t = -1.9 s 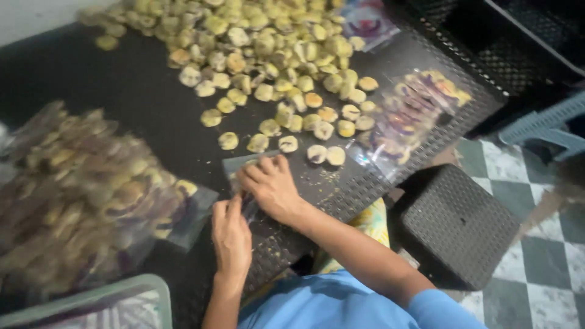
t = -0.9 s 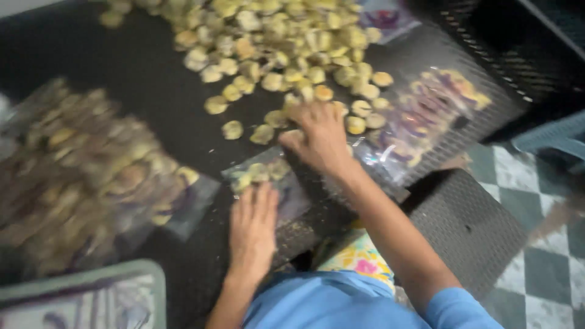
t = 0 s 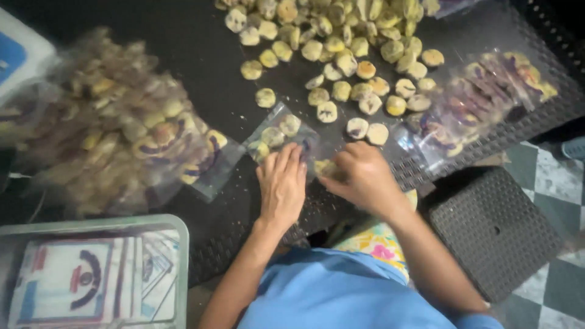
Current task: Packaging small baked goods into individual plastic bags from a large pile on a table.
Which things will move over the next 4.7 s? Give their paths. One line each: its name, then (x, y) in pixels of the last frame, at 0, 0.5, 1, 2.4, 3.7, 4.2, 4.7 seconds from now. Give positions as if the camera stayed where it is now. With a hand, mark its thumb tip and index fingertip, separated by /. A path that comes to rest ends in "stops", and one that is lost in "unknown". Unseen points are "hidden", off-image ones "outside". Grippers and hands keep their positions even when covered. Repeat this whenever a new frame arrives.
clear printed pastry bag: (283, 142) (288, 143) (285, 146) (283, 148) (299, 143) (299, 141) (289, 140)
round purple-streaked pastry: (327, 111) (326, 115) (309, 167) hidden hidden hidden hidden
round pale pastry: (356, 128) (356, 128) (356, 128) (319, 171) (320, 146) hidden hidden
left hand: (304, 166)/(301, 149) (305, 170)/(304, 151) (305, 168)/(303, 148) (308, 177)/(318, 158) (303, 172)/(305, 138) (271, 174)/(274, 165) (275, 172)/(280, 170)
right hand: (323, 180)/(335, 164) (326, 122)/(326, 109) (313, 174)/(317, 167) (318, 190)/(326, 159) (326, 178)/(331, 174) (287, 163)/(289, 155) (283, 155)/(287, 153)

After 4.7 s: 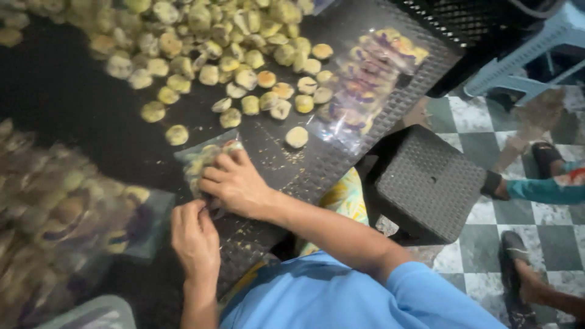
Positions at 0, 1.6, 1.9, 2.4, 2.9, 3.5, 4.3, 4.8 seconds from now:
clear printed pastry bag: (212, 169) (118, 136) (106, 141) (111, 137) stops
small stack of empty printed bags: hidden hidden hidden hidden outside (111, 246) (150, 217) (160, 211)
left hand: (201, 207)/(206, 203) outside outside unknown
right hand: (203, 188)/(206, 184) (92, 129)/(81, 129) (118, 181)/(99, 154) (115, 19)/outside (148, 77)/(136, 42) (166, 152)/(154, 117) (211, 217)/(195, 206) (225, 187)/(219, 173)

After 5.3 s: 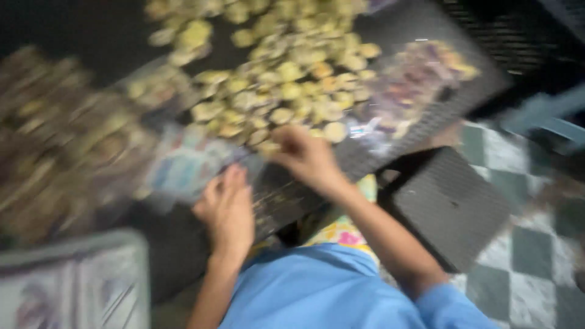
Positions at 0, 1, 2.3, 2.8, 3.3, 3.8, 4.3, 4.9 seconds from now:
clear printed pastry bag: hidden (242, 170) (232, 175) (237, 177) (235, 172) (233, 171) (248, 170) (262, 171)
small stack of empty printed bags: (194, 166) (171, 177) stops
round golden pastry: hidden hidden hidden hidden (283, 201) (270, 183) (277, 188) (281, 182)
left hand: (246, 186)/(243, 169) (257, 184)/(257, 165) (262, 193)/(259, 176) (259, 194)/(264, 185) (258, 190)/(258, 174) (258, 192)/(262, 175) (270, 195)/(274, 179) (263, 200)/(265, 176)
right hand: (272, 161)/(276, 147) (279, 189)/(264, 191) (261, 147)/(258, 129) (271, 131)/(266, 124) (284, 196)/(285, 184) (274, 192)/(277, 170) (285, 197)/(286, 198) (288, 195)/(291, 196)

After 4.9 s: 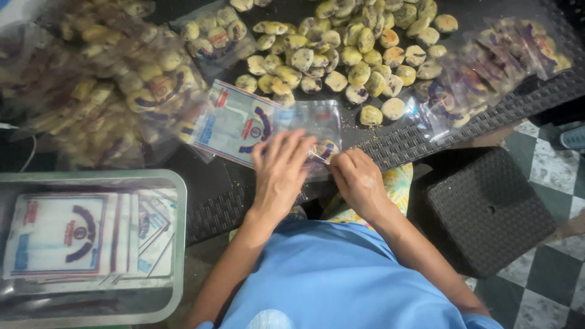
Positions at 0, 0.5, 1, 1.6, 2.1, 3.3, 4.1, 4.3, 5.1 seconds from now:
clear printed pastry bag: (309, 135) (310, 129) (303, 131) (299, 139) (305, 135) (305, 129) (304, 129) (303, 129) (298, 128)
round golden pastry: (326, 151) (330, 129) hidden hidden (325, 118) (312, 107) (311, 107) stops
round yellow pastry: hidden hidden hidden hidden hidden hidden (390, 84) (383, 83) (371, 110)
left hand: (304, 166)/(313, 140) (283, 148)/(287, 145) (275, 150)/(282, 133) (286, 170)/(294, 156) (288, 166)/(299, 142) (319, 152)/(323, 127) (332, 155)/(330, 128) (325, 153)/(329, 128) (321, 152)/(326, 135)
right hand: (330, 165)/(334, 166) (333, 166)/(330, 153) (300, 144)/(291, 121) (287, 140)/(294, 125) (329, 151)/(323, 130) (397, 130)/(396, 103) (381, 86)/(393, 79) (376, 80)/(387, 70) (373, 124)/(376, 104)

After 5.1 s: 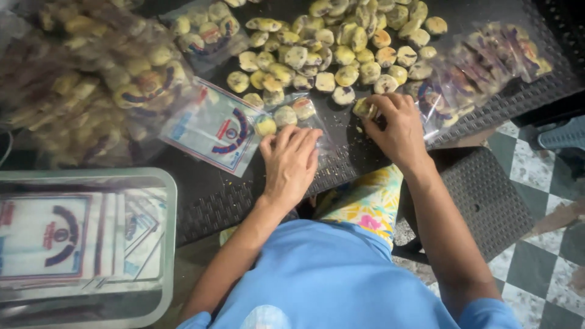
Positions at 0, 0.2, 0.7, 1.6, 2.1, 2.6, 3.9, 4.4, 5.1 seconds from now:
clear printed pastry bag: (292, 126) (294, 127) (284, 130) (305, 130) (301, 128) (303, 134) (207, 34) stops
small stack of empty printed bags: (213, 126) (213, 126) (213, 126) (213, 126) (213, 126) (213, 126) (198, 115) (185, 128) (192, 123)
round golden pastry: (303, 109) (304, 109) (294, 109) (325, 110) (321, 109) (321, 120) hidden hidden hidden
round yellow pastry: (365, 109) (355, 125) (318, 156) (320, 139) (321, 129) hidden hidden hidden hidden
left hand: (315, 150)/(321, 133) (314, 151)/(321, 134) (306, 155)/(316, 134) (324, 136)/(332, 125) (281, 148)/(283, 144) (282, 153)/(287, 152) (218, 144)/(220, 141) (225, 143)/(211, 152) (223, 143)/(222, 146)
right hand: (366, 123)/(370, 103) (357, 148)/(366, 130) (324, 167)/(330, 147) (336, 165)/(336, 167) (327, 150)/(323, 143) (289, 166)/(285, 147) (233, 128)/(226, 123) (237, 123)/(230, 102) (232, 129)/(233, 135)

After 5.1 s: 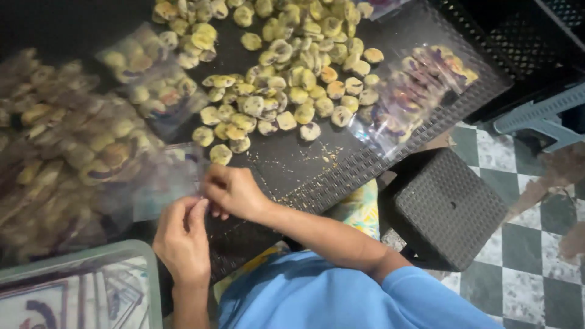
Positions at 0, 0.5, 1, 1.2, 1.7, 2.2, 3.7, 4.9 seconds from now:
small stack of empty printed bags: (165, 185) (156, 185) (178, 177) stops
clear printed pastry bag: hidden (188, 185) (245, 173) (243, 174) (252, 175) (257, 174) (244, 178) (237, 178)
round pale pastry: hidden hidden hidden (253, 106) (280, 188) hidden hidden hidden
round yellow pastry: hidden hidden hidden hidden hidden hidden (292, 199) (268, 175)
left hand: (197, 202)/(196, 205) (168, 196)/(170, 201) (255, 197)/(257, 195) (262, 201)/(261, 188) (270, 193)/(264, 175) (271, 195)/(266, 172) (276, 198)/(275, 176) (275, 199)/(275, 184)
right hand: (204, 187)/(205, 192) (200, 184)/(202, 187) (241, 124)/(228, 121) (249, 122)/(249, 99) (287, 198)/(281, 183) (308, 138)/(307, 126) (294, 200)/(298, 180) (279, 183)/(277, 180)

